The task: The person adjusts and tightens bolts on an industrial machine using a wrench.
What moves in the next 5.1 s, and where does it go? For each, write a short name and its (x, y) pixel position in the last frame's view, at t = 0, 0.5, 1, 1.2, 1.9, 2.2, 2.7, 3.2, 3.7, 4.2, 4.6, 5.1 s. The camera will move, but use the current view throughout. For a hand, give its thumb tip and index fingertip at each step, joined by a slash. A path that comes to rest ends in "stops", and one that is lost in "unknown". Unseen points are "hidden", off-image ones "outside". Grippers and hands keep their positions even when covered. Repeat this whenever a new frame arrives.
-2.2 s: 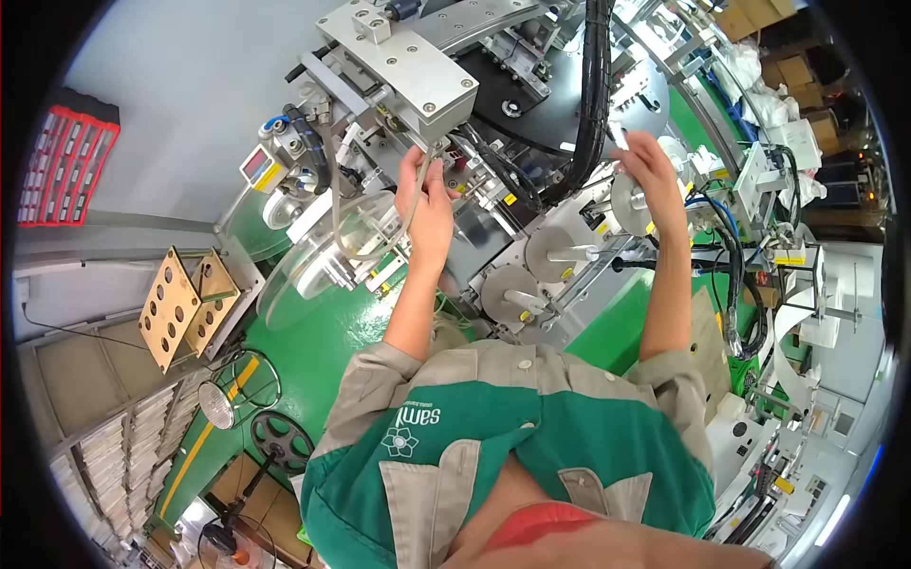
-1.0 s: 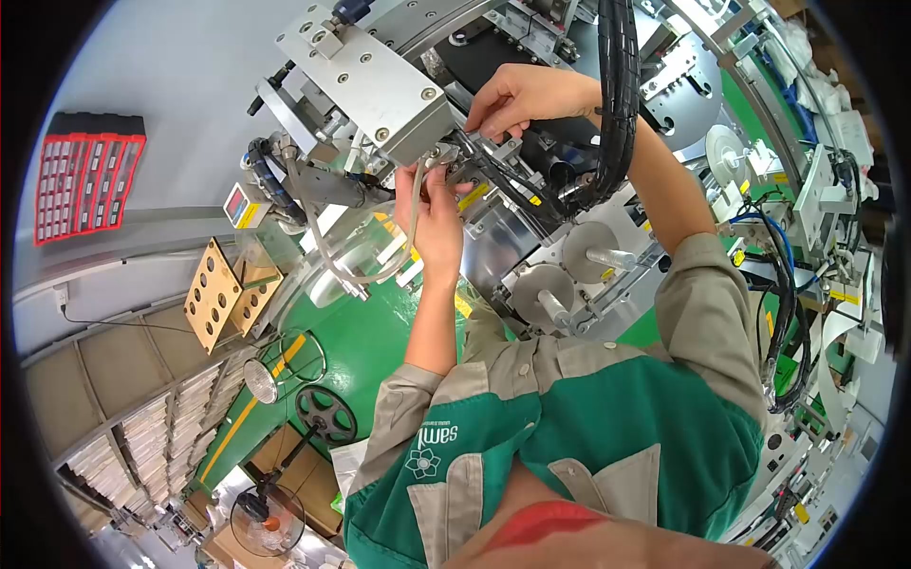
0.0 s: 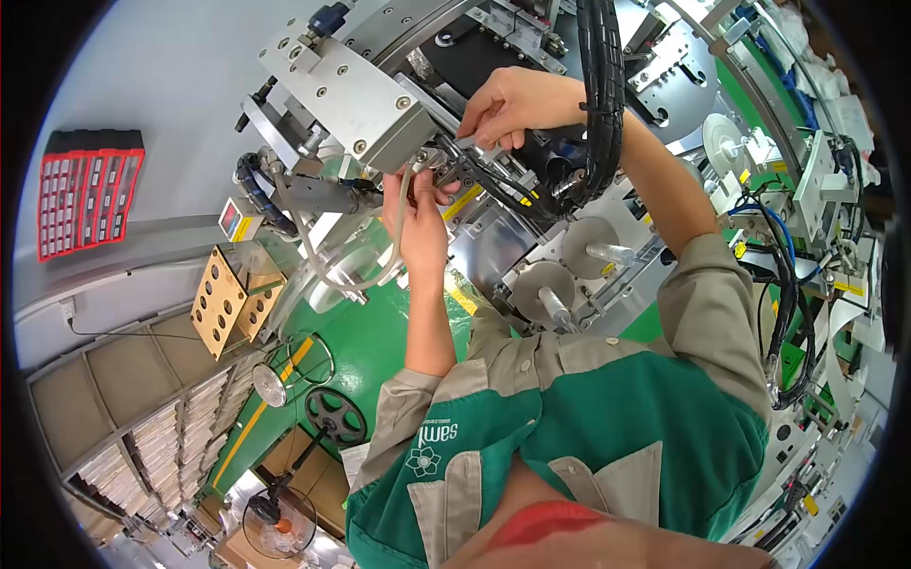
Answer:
silver ratcheting combination wrench: (481, 137) (477, 131) (475, 124) (474, 122) (473, 110) (492, 122) (516, 165) (508, 175) (505, 137) (491, 109) stops
right hand: (480, 140)/(467, 139) (474, 133)/(463, 133) (470, 131)/(459, 128) (469, 128)/(458, 128) (467, 117)/(453, 116) (474, 131)/(464, 128) (483, 165)/(486, 176) (477, 176)/(464, 189) (485, 139)/(484, 145) (464, 134)/(458, 137) stops

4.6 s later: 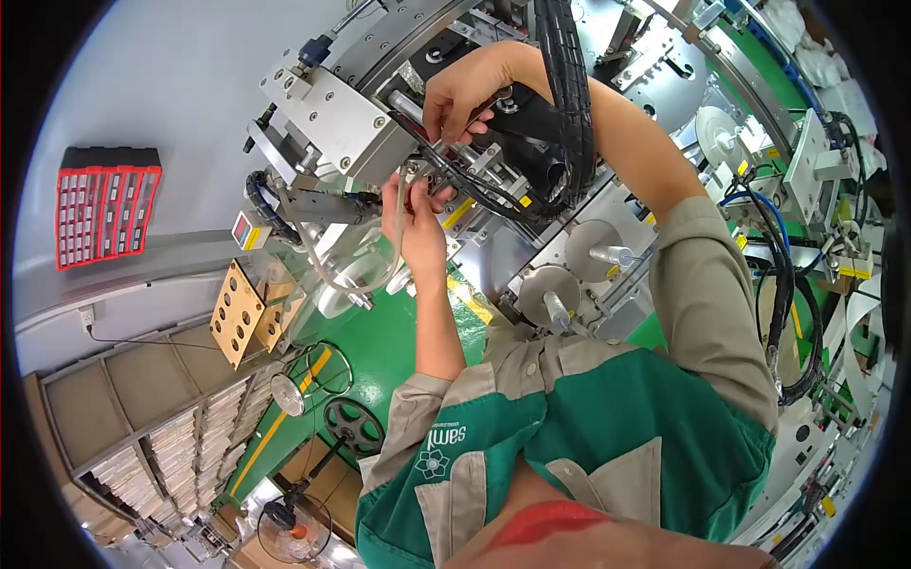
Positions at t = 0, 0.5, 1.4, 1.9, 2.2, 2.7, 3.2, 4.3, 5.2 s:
silver ratcheting combination wrench: (473, 117) (473, 115) (470, 115) (477, 95) (676, 172) (441, 215) (431, 222) (430, 220) (432, 232)
left hand: (417, 181)/(417, 176) (411, 183)/(410, 178) (413, 183)/(405, 170) (406, 188)/(396, 171) (410, 193)/(391, 171) (401, 188)/(405, 166) (391, 188)/(403, 167) (417, 179)/(390, 163) (413, 180)/(392, 165)
right hand: (452, 145)/(445, 146) (451, 145)/(444, 145) (449, 145)/(443, 143) (486, 93)/(475, 94) (683, 198)/(674, 155) (449, 233)/(433, 195) (429, 230)/(428, 187) (570, 332)/(554, 305) (630, 309)/(635, 310)

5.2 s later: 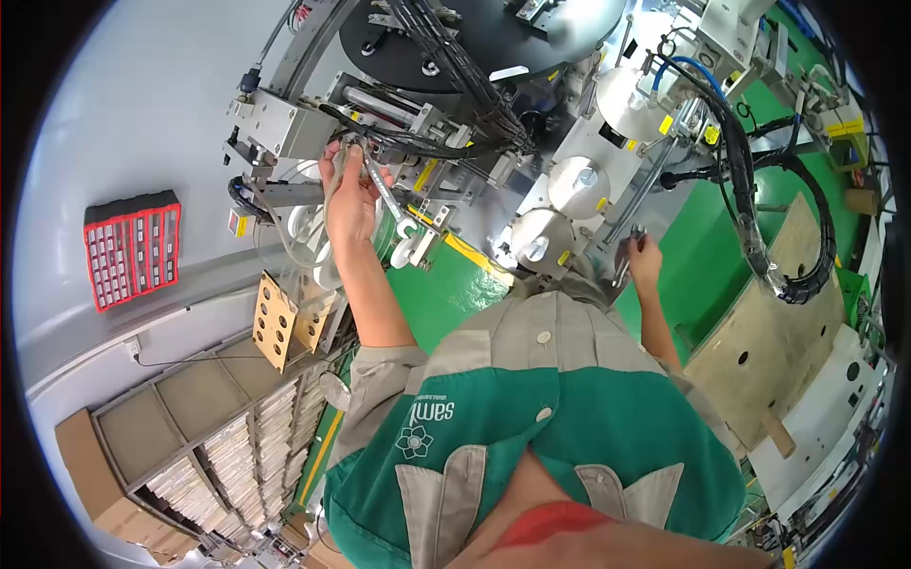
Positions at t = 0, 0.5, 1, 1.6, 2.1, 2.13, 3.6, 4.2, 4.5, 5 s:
silver ratcheting combination wrench: (384, 191) (385, 193) (370, 195) hidden hidden hidden hidden (431, 245) (407, 222) (380, 183)
larger silver combination wrench: (628, 260) (583, 148) (445, 71) (421, 21) (404, 73) (403, 72) (371, 110) stops
left hand: (354, 151)/(339, 145) (352, 151)/(339, 145) (349, 153)/(339, 146) (379, 169)/(367, 161) (374, 150)/(372, 155) (375, 150)/(372, 154) (378, 153)/(370, 151) (445, 240)/(451, 252) (408, 227)/(432, 227) (372, 174)/(396, 167)
right hand: (631, 241)/(638, 242) (569, 127)/(567, 127) (425, 76)/(411, 67) (425, 26)/(424, 27) (398, 47)/(404, 48) (396, 47)/(402, 49) (379, 127)/(373, 129) stops

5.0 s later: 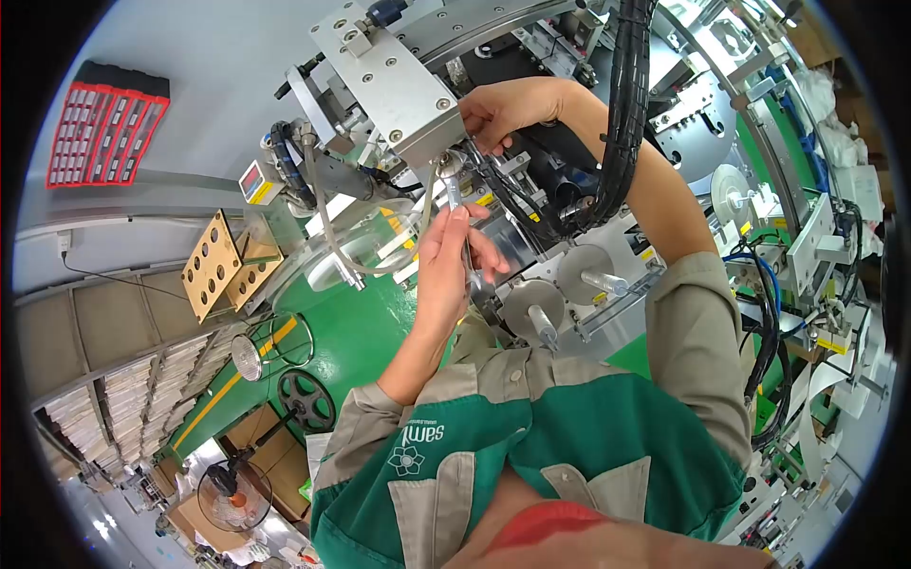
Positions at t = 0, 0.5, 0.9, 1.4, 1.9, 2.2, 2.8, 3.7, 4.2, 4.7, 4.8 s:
silver ratcheting combination wrench: (460, 223) (453, 226) (437, 223) (449, 231) (453, 227) (449, 225) (449, 224) (442, 226) (460, 229) stops
left hand: (457, 210)/(484, 215) (452, 205)/(448, 188) (446, 190)/(449, 169) (450, 194)/(452, 173) (450, 184)/(454, 171) (451, 181)/(457, 176) stops

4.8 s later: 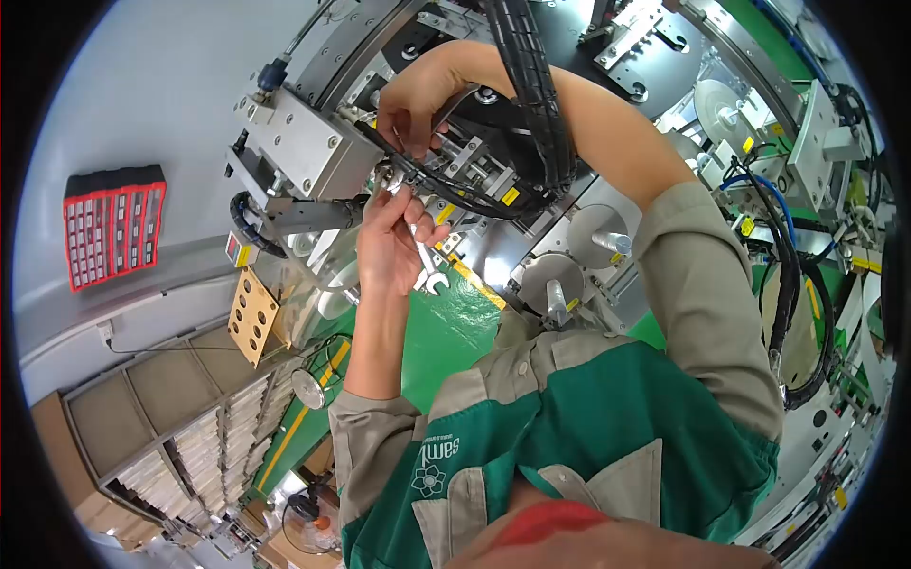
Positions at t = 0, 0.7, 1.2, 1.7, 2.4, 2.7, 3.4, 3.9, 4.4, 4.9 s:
silver ratcheting combination wrench: (417, 235) (414, 236) (414, 235) (413, 236) (425, 232) (413, 236) (411, 235) (421, 232) (411, 239) (482, 275)
larger silver combination wrench: (401, 129) (400, 127) (402, 130) (401, 127) (404, 132) (404, 128) (404, 125) (404, 127) (403, 125) (530, 86)
left hand: (400, 188)/(403, 187) (397, 189)/(403, 186) (396, 190)/(400, 190) (396, 188)/(400, 189) (403, 185)/(407, 184) (395, 190)/(402, 191) (396, 189)/(398, 191) (403, 189)/(411, 188) (396, 189)/(399, 189) (478, 267)/(485, 271)
right hand: (424, 159)/(407, 157) (424, 158)/(406, 157) (422, 159)/(408, 154) (425, 156)/(407, 154) (421, 158)/(409, 156) (422, 158)/(409, 156) (423, 154)/(406, 152) (421, 157)/(411, 154) (419, 156)/(410, 153) (535, 84)/(537, 84)

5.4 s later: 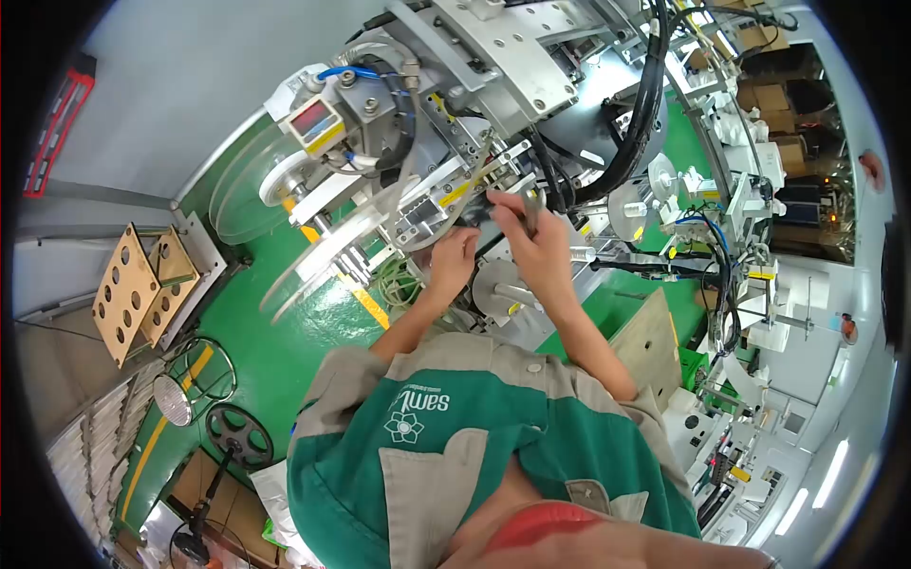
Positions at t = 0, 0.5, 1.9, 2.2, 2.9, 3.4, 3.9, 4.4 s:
left hand: (472, 242)/(473, 230) (468, 199)/(461, 157) (472, 198)/(463, 154) (472, 198)/(465, 155) (473, 198)/(466, 155) (470, 201)/(462, 156) (475, 206)/(462, 157) (477, 195)/(457, 147)
right hand: (501, 212)/(496, 201) (486, 152)/(488, 159) stops

